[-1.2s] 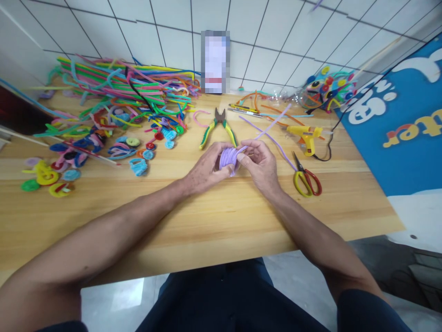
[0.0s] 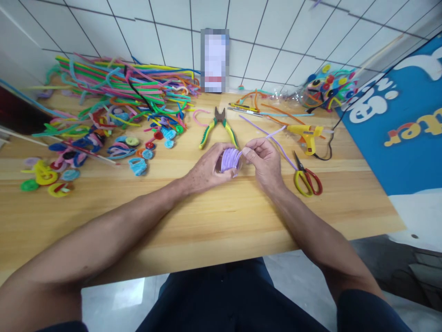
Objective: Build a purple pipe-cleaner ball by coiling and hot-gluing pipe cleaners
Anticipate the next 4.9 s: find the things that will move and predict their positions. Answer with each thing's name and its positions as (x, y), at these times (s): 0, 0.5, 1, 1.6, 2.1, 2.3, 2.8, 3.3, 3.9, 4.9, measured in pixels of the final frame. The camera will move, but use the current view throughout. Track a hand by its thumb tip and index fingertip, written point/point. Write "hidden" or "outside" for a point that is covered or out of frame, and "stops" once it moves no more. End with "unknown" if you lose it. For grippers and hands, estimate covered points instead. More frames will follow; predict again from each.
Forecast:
yellow hot glue gun: (307, 133) (307, 133) (307, 133) (307, 133) (306, 133) (306, 131) (287, 145) (273, 152) stops
left hand: (235, 171)/(235, 150) (234, 171)/(235, 150) (235, 172)/(239, 147) (228, 159)/(230, 145) (232, 165)/(238, 146) (233, 164)/(240, 153) (236, 173)/(236, 152) stops
right hand: (240, 149)/(248, 148) (239, 147)/(247, 146) (239, 147)/(244, 146) (298, 148)/(298, 150) (301, 146)/(311, 140) (302, 138)/(306, 137) (265, 155)/(277, 160) (258, 161)/(269, 168) stops

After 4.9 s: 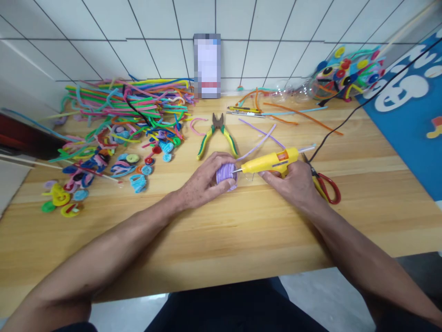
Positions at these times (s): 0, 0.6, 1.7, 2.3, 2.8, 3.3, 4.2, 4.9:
right hand: (260, 169)/(271, 175) (258, 171)/(268, 177) (263, 170)/(273, 179) (267, 171)/(274, 177) stops

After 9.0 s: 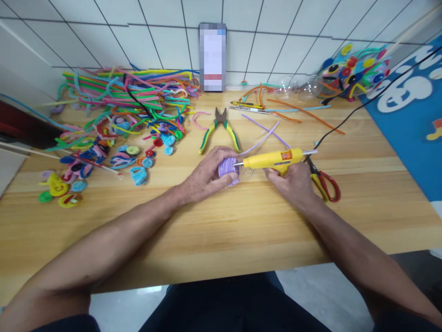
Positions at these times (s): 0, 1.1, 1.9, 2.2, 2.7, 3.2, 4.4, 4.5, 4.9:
yellow hot glue gun: (279, 159) hidden (278, 160) (281, 159) (278, 160) (278, 159) (353, 136) stops
small silver scissors: (247, 171) (247, 171) (247, 171) (247, 171) (247, 171) (247, 171) (247, 171) (247, 171) (259, 170)

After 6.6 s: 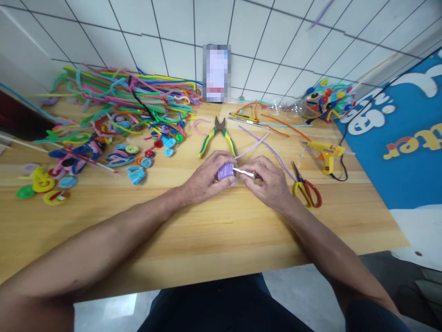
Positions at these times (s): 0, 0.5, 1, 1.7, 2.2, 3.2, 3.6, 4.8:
small silver scissors: (247, 173) (247, 174) (250, 176) (248, 180) (250, 182) (249, 182) (250, 182) hidden
left hand: (233, 179)/(237, 166) (234, 179)/(237, 166) (233, 174)/(234, 162) (234, 170)/(228, 167) (236, 172)/(228, 167) (235, 171)/(228, 167) (235, 174)/(229, 167) (229, 176)/(228, 158)
right hand: (243, 173)/(238, 173) (241, 173)/(236, 174) (241, 174)/(234, 175) (241, 179)/(234, 180) (241, 180)/(235, 181) (241, 180)/(235, 182) (241, 180)/(237, 181) (238, 172)/(232, 162)

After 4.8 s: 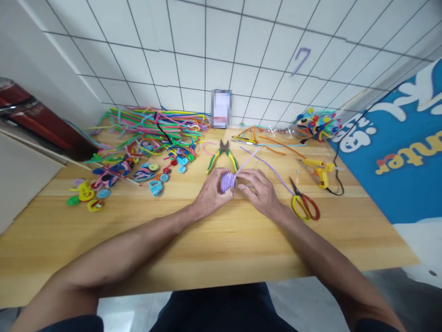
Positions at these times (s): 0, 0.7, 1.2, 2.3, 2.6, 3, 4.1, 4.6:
right hand: (239, 185)/(234, 177) (238, 183)/(233, 176) (237, 187)/(229, 176) (233, 193)/(228, 175) stops

